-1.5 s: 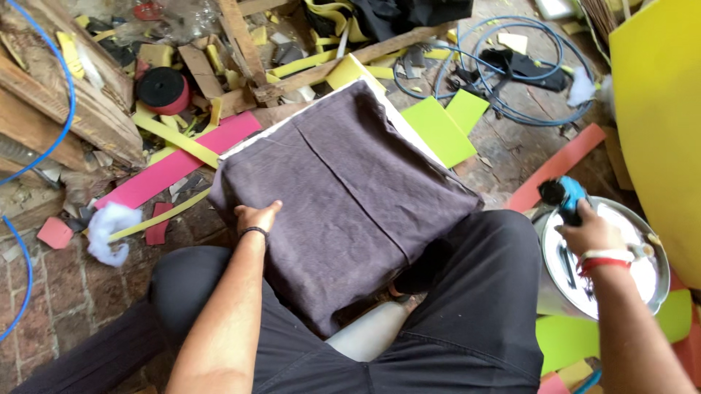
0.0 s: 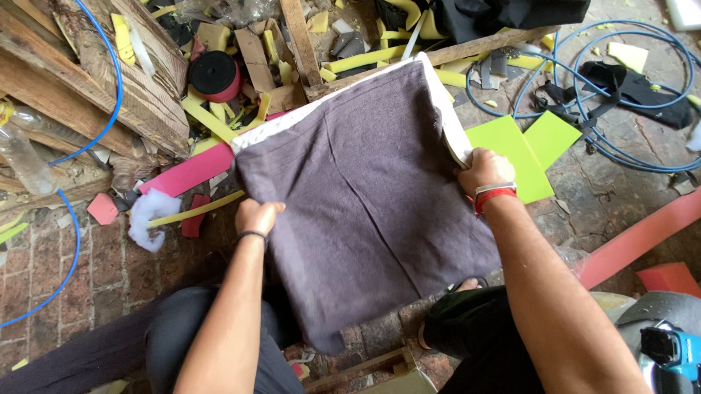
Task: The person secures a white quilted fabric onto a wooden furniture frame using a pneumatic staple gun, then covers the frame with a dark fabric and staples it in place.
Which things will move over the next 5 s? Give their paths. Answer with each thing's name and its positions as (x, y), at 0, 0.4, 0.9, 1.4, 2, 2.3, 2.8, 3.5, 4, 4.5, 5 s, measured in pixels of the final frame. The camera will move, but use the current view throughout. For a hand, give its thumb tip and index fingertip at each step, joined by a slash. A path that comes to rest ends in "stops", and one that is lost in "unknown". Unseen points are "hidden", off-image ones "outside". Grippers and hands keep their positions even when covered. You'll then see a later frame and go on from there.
dark grey-purple fabric: (359, 199) (359, 196) (351, 191) (356, 196) (364, 189) (352, 194) (365, 197) (357, 176) (351, 185) stops
wooden frame wrapped in white quilted fabric: (444, 109) (445, 114) (453, 135) (482, 165) stops
left hand: (282, 205)/(268, 210) (293, 199)/(257, 199) (284, 203)/(253, 196) (432, 273)/(429, 252) (376, 278)/(388, 279) (410, 178)/(416, 177) (443, 162)/(447, 161) (463, 204)/(462, 194) (467, 265)/(467, 229) (459, 274)/(475, 237) (458, 271)/(482, 238)
right hand: (454, 171)/(471, 161) (474, 199)/(496, 200) (472, 237)/(489, 239) (474, 241)/(477, 247) (479, 249)/(482, 238) (466, 247)/(483, 237) (462, 252)/(463, 250) (467, 254)/(463, 259) (471, 251)/(464, 254) (505, 252)/(510, 247) (630, 359)/outside

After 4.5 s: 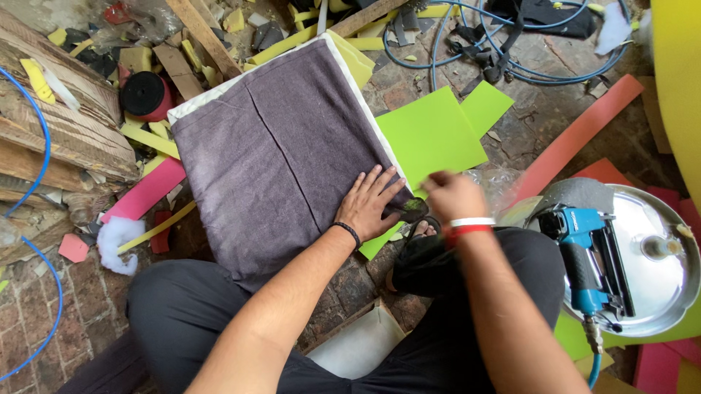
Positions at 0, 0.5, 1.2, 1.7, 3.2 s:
blue pneumatic staple gun: (585, 257) (577, 237) (446, 158) (431, 163) (600, 251)
left hand: (397, 214)/(403, 177) (396, 212)/(409, 176) (395, 217)/(412, 178) (398, 218)/(413, 180) (234, 198)/(193, 193)
right hand: (425, 182)/(432, 177) (557, 248)/(617, 225) (455, 176)/(474, 164) (449, 177)/(463, 164) (461, 165)/(473, 147)

